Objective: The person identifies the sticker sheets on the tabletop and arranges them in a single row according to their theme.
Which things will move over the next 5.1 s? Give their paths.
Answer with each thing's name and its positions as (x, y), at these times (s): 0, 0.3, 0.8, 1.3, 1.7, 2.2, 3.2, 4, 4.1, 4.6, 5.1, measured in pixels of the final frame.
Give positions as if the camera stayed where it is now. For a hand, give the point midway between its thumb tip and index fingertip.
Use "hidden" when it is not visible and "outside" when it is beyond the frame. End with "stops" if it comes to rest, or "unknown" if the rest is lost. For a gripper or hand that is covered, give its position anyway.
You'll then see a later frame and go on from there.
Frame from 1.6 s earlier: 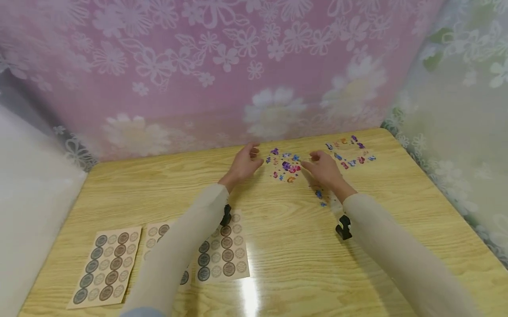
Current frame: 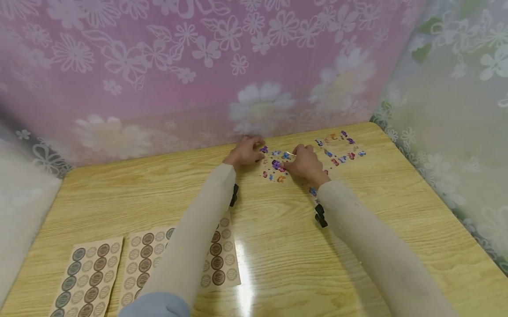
clear sticker sheet densely covered with flowers, purple and pink center: (275, 165) (275, 164) (275, 165) (274, 167) (267, 167) (266, 181) (264, 228) (264, 237) stops
left hand: (270, 150) (270, 152) (266, 148) (265, 148) (259, 145) (255, 159) (251, 207) (248, 215) stops
right hand: (293, 159) (292, 159) (291, 157) (291, 153) (287, 151) (285, 158) (282, 201) (279, 209) stops

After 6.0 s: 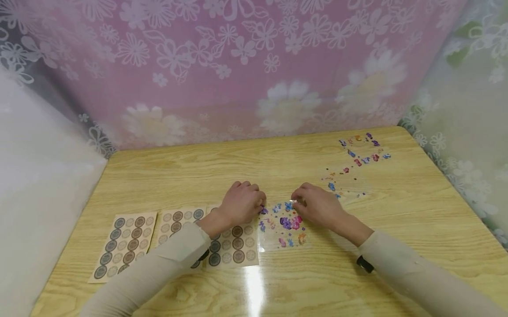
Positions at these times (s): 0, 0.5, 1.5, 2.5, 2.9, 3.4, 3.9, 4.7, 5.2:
left hand: (269, 205) (278, 190) (312, 178) (328, 170) stops
right hand: (298, 203) (313, 183) (358, 168) (354, 168) (354, 167) (352, 165) (349, 166) (355, 170) (359, 170)

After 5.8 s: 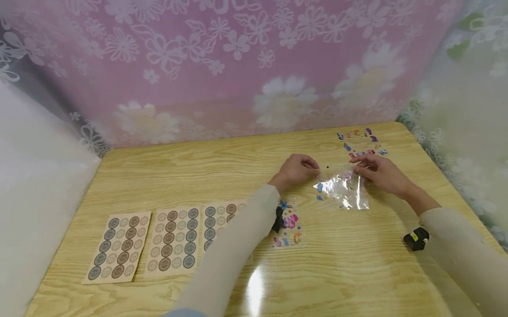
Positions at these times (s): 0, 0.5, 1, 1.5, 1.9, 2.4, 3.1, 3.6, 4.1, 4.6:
mostly empty clear sticker sheet with a few small flowers: (341, 188) (333, 201) (331, 217) stops
left hand: (324, 171) (321, 181) (316, 197) (313, 199) (312, 200) (311, 201) (312, 200) (314, 196) (309, 187) (307, 189)
right hand: (357, 165) (354, 176) (346, 193) (341, 196) stops

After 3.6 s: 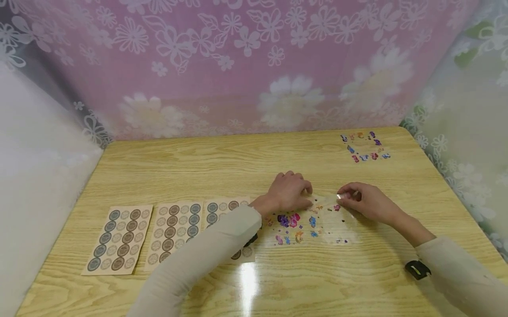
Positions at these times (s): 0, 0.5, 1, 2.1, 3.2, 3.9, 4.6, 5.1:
clear sticker sheet with a border of colorful flowers: (364, 147) (364, 147) (364, 147) (364, 147) (363, 146) (348, 150) (313, 162) (286, 171)
left hand: (317, 197) (312, 188) (310, 189) (325, 166) (330, 166) (316, 165) (284, 163) (272, 161)
right hand: (343, 197) (345, 199) (343, 198) (366, 157) (370, 143) (355, 151) unknown

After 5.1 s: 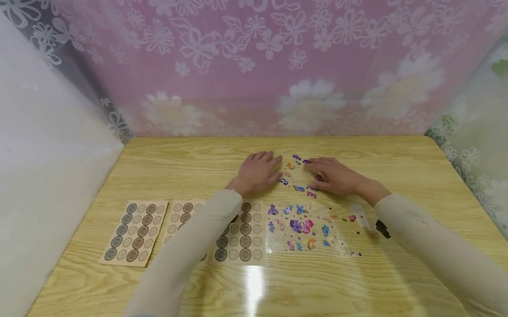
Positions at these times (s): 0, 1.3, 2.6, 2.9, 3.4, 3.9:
clear sticker sheet with a border of colorful flowers: (301, 176) (304, 176) (304, 176) (303, 177) (308, 177) (328, 172)
left hand: (287, 165) (300, 157) (302, 158) (302, 157) (308, 154) (325, 147)
right hand: (313, 174) (328, 173) (333, 172) (334, 172) (338, 166) (360, 157)

